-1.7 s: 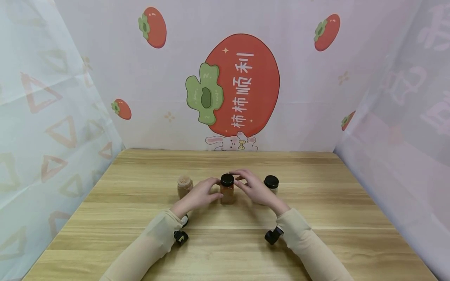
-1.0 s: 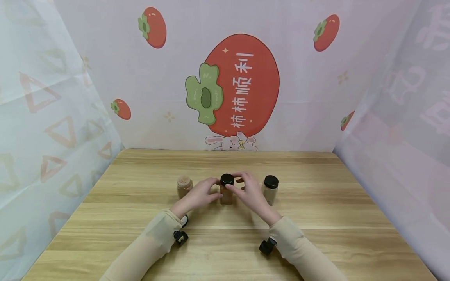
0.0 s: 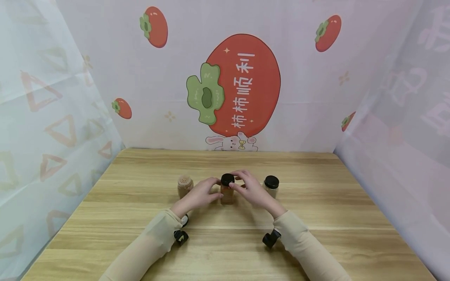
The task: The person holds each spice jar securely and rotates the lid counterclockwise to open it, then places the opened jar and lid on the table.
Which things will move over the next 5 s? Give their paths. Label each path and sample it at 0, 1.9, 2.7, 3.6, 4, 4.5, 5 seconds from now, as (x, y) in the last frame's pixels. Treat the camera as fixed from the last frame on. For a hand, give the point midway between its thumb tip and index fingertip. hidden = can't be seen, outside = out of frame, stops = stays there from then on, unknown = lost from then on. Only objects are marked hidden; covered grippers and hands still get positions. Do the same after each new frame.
black lid of red spice jar: (227, 180) (227, 179) (228, 178) (232, 174) (234, 173) (236, 174) (239, 176)
right hand: (229, 180) (227, 180) (229, 179) (233, 175) (235, 172) (237, 173) (238, 175)

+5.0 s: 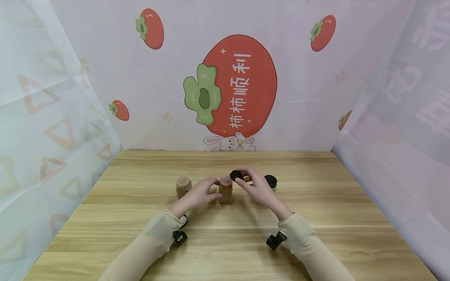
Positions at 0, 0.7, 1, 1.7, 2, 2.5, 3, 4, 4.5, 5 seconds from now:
black lid of red spice jar: (236, 176) (238, 177) (236, 179) (235, 183) (235, 184) (234, 190) (232, 194) (228, 204) (227, 208) (226, 212)
right hand: (236, 175) (238, 177) (237, 177) (235, 181) (234, 182) (234, 188) (233, 193) (229, 204) (227, 209) (225, 214)

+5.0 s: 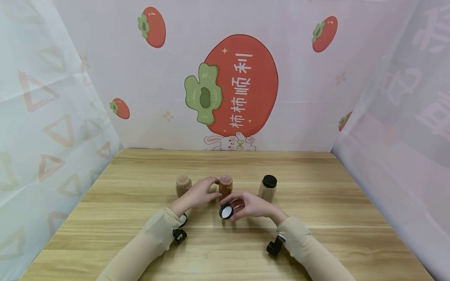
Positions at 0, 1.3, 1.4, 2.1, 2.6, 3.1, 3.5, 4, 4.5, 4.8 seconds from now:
black lid of red spice jar: (226, 212) (226, 215) (226, 215) (226, 218) stops
right hand: (225, 213) (225, 218) (225, 218) (225, 221) (225, 222) (225, 223) (226, 221) (231, 218) (239, 213) (243, 212)

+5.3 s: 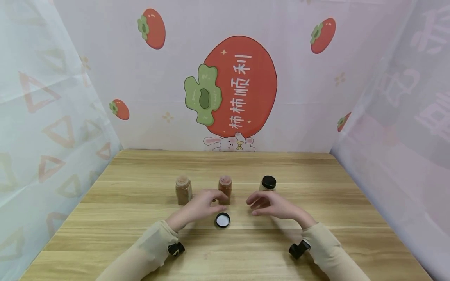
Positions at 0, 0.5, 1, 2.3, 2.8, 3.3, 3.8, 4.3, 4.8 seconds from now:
left hand: (227, 206) (240, 209) (253, 202) (262, 189) (263, 191) unknown
right hand: (250, 209) (261, 207) (273, 203) (274, 181) (270, 182) stops

